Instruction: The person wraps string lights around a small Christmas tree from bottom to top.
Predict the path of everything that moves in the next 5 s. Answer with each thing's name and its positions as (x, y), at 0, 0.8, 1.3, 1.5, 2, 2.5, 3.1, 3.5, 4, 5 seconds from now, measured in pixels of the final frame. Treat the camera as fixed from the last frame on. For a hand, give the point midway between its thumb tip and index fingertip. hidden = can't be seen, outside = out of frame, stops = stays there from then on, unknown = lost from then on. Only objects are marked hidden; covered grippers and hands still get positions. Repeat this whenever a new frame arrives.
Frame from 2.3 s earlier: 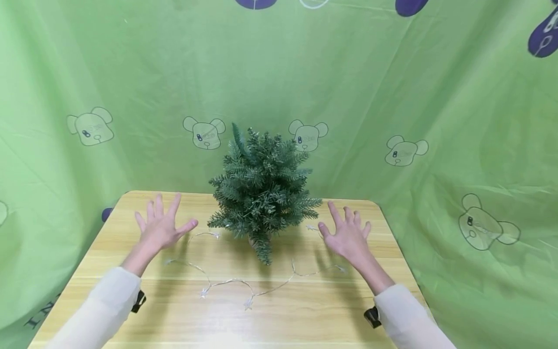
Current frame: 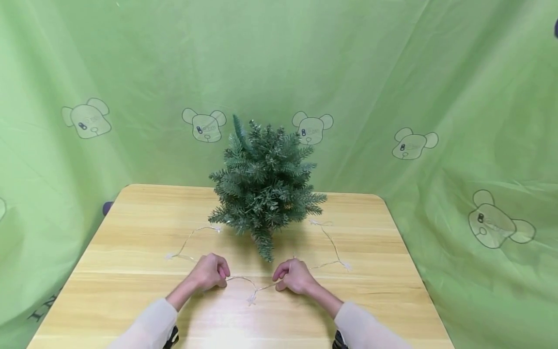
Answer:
star string lights: (255, 289) (258, 279) (262, 270) (262, 272) (259, 269) (263, 265) (264, 243) (270, 234) (274, 240) (274, 253)
left hand: (241, 280) (237, 274) (232, 270) (227, 272) (207, 270) (192, 255) (194, 211) (206, 187) (219, 186) (260, 221)
right hand: (289, 283) (293, 278) (309, 267) (314, 266) (333, 264) (347, 267) (345, 263) (351, 262) (355, 264) (351, 271)

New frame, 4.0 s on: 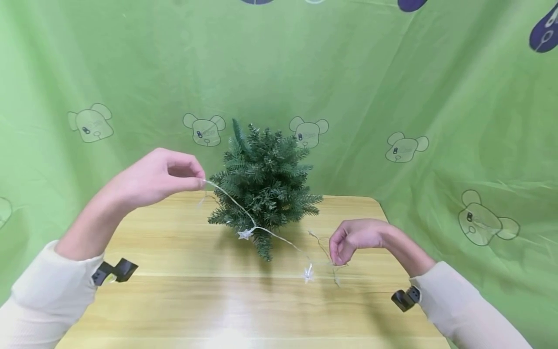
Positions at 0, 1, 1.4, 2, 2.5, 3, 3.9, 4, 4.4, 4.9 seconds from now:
star string lights: (273, 235) (278, 247) (289, 253) (312, 239) (320, 215) (325, 212) (326, 217) stops
left hand: (220, 185) (259, 218) (267, 235) (279, 224) (291, 221) (292, 214) (289, 211) (289, 211) (291, 214) (285, 211)
right hand: (351, 260) (346, 267) (352, 260) (379, 229) (389, 200) (388, 193) stops

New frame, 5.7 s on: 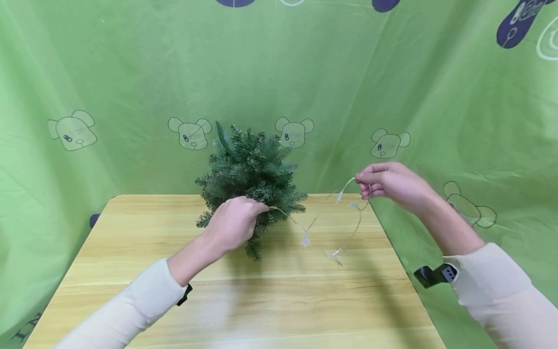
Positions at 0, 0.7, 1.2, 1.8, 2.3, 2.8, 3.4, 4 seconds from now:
star string lights: (316, 217) (318, 209) (321, 209) (329, 192) (324, 175) (337, 178) (329, 174) (323, 167)
left hand: (272, 210) (278, 212) (333, 187) (354, 169) (348, 142) (337, 161) (346, 159) (348, 157)
right hand: (369, 181) (370, 173) (373, 166) (384, 152) (380, 150) (369, 160) (362, 160) (358, 160)

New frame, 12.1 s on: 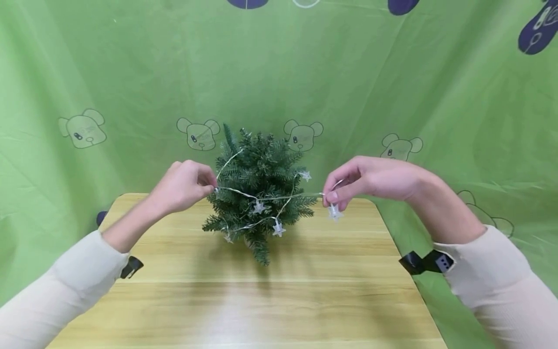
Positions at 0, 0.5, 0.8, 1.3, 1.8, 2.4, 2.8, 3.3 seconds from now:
star string lights: (263, 199) (263, 198) (264, 196) (273, 199) (279, 192) (281, 187) (284, 185) (286, 183)
left hand: (229, 187) (233, 186) (238, 186) (233, 184) (234, 177) (260, 167) stops
right hand: (341, 203) (339, 198) (345, 192) (367, 207) (368, 195) (365, 181) (367, 183) (342, 149)

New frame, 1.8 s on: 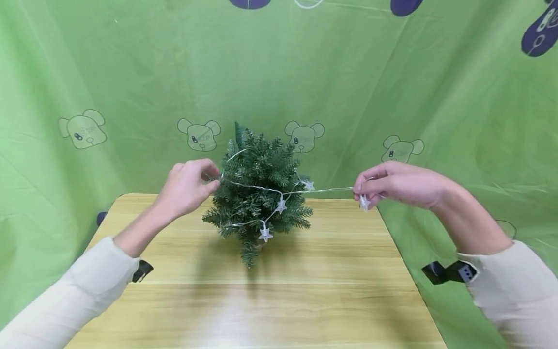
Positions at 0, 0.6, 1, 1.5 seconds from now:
star string lights: (280, 194) (282, 189) (285, 186) (286, 184)
left hand: (235, 178) (260, 169) stops
right hand: (369, 197) (366, 184) (368, 185) (343, 151)

